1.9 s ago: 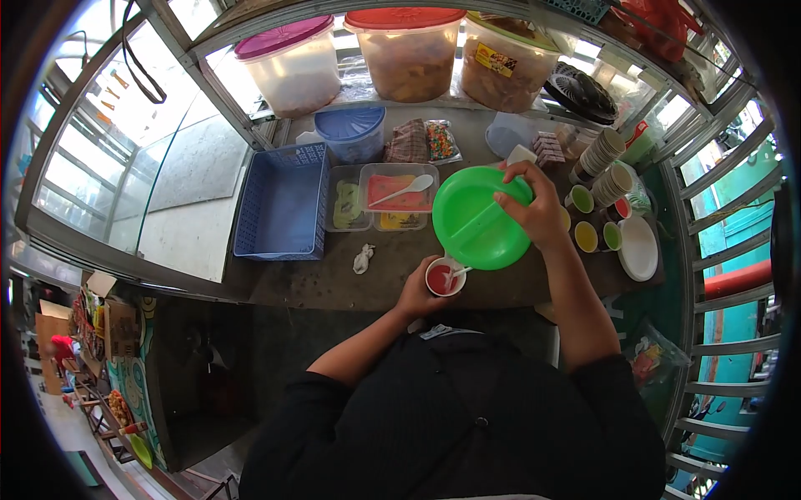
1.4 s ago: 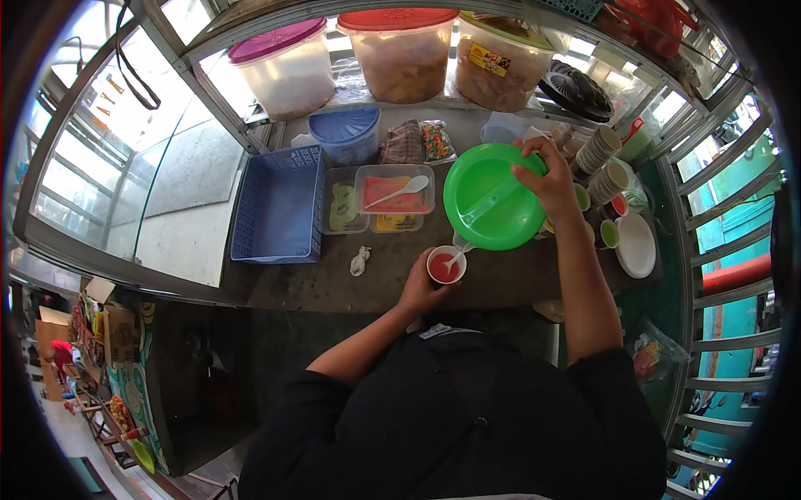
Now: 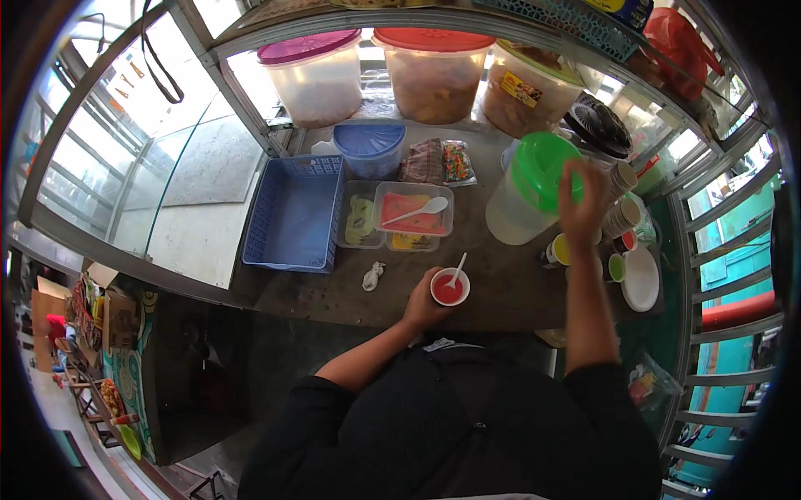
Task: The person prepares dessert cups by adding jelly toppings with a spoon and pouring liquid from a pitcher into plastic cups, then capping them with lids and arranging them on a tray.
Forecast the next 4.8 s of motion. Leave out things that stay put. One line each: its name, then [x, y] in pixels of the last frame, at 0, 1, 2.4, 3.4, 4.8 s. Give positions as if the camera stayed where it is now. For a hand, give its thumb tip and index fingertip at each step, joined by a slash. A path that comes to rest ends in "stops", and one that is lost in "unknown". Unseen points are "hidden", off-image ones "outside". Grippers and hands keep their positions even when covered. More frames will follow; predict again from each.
small white plastic spoon: [457, 272] [455, 288] [451, 284] [464, 287] [471, 282]
right hand: [562, 173]/[568, 166] [466, 297]/[464, 293] [456, 287]/[454, 286] [482, 288]/[478, 286] [497, 276]/[489, 278]

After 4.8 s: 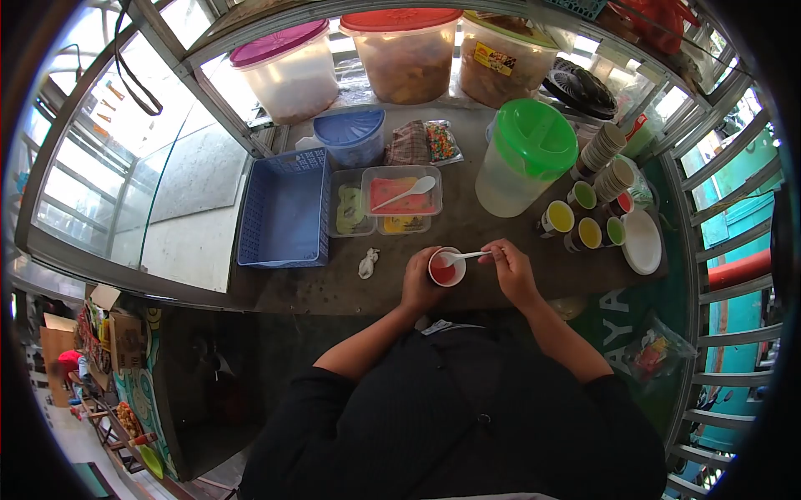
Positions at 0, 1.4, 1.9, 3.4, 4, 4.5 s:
small white plastic spoon: [466, 256] [454, 262] [449, 270] [441, 259] [453, 260] [452, 260]
right hand: [492, 248]/[484, 251] [471, 274]/[465, 268] [466, 282]/[461, 276] [458, 266]/[449, 258] [460, 256]/[463, 256] [460, 261]/[460, 260]

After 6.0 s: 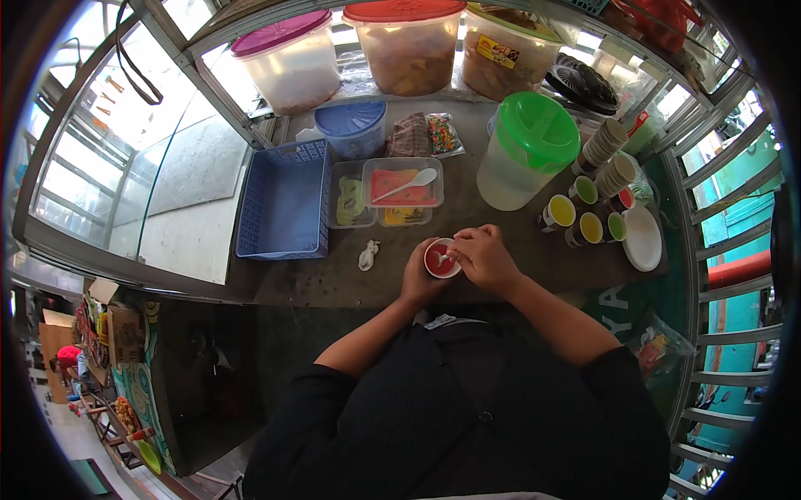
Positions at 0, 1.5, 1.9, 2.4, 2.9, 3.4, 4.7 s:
left hand: [456, 272]/[435, 240] [454, 271]/[434, 239] [455, 272]/[434, 239] [455, 272]/[436, 239] [455, 271]/[433, 238] [456, 270]/[434, 238] [455, 258]/[416, 238]
right hand: [452, 256]/[451, 251] [443, 254]/[440, 247] [454, 260]/[451, 256] [450, 256]/[451, 252] [432, 250]/[431, 246] [447, 250]/[448, 247] [573, 89]/[567, 79]

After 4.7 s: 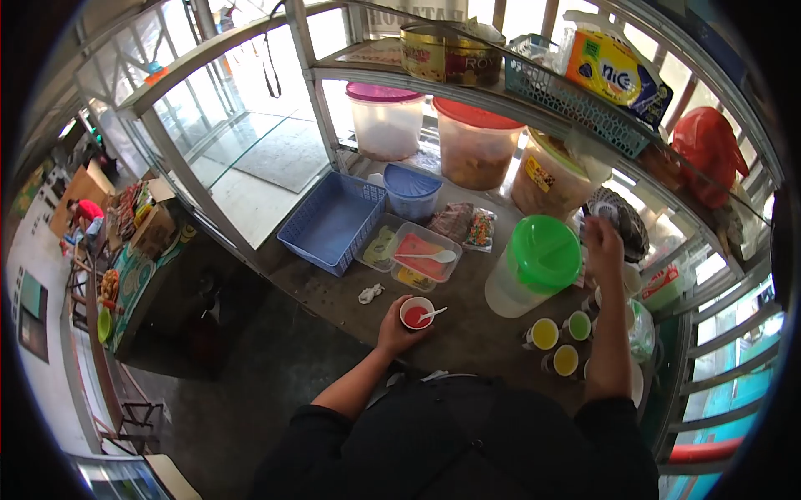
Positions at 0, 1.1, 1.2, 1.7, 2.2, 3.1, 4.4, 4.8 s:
clear pitcher with green lid: [534, 264] [531, 268] [528, 268] [527, 269] [523, 258] [494, 275] [471, 295] [463, 300]
paper cup with red jelly: [417, 315] [441, 333] [441, 332] [436, 329] [438, 329] [435, 330] [427, 338] [427, 337]
small white plastic spoon: [432, 314] [455, 338] [456, 338] [451, 333] [453, 332] [450, 331] [439, 337] [441, 342]
left hand: [431, 327]/[410, 298] [456, 343]/[432, 317] [457, 344]/[433, 317] [452, 338]/[427, 316] [454, 338]/[428, 315] [451, 338]/[423, 316] [445, 342]/[418, 325] [446, 344]/[418, 322]
right hand: [587, 226]/[589, 216] [563, 241]/[563, 230] [561, 243]/[561, 233] [567, 237]/[577, 230] [562, 221]/[570, 223] [530, 238]/[541, 241] [494, 261]/[505, 261] [481, 269]/[491, 269]

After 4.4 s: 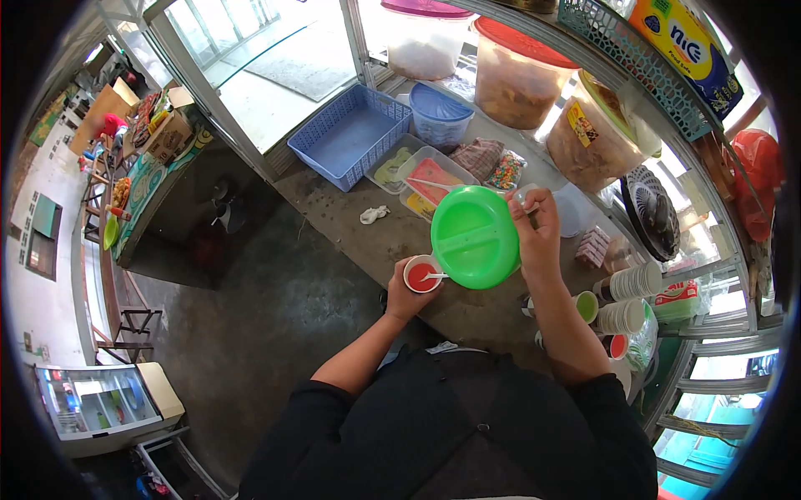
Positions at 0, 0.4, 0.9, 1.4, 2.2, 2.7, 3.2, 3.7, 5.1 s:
right hand: [510, 203]/[523, 207] [494, 208]/[505, 211] [503, 203]/[515, 206] [498, 204]/[511, 208] [510, 201]/[522, 205] [520, 192]/[532, 198] [512, 199]/[524, 204] stops

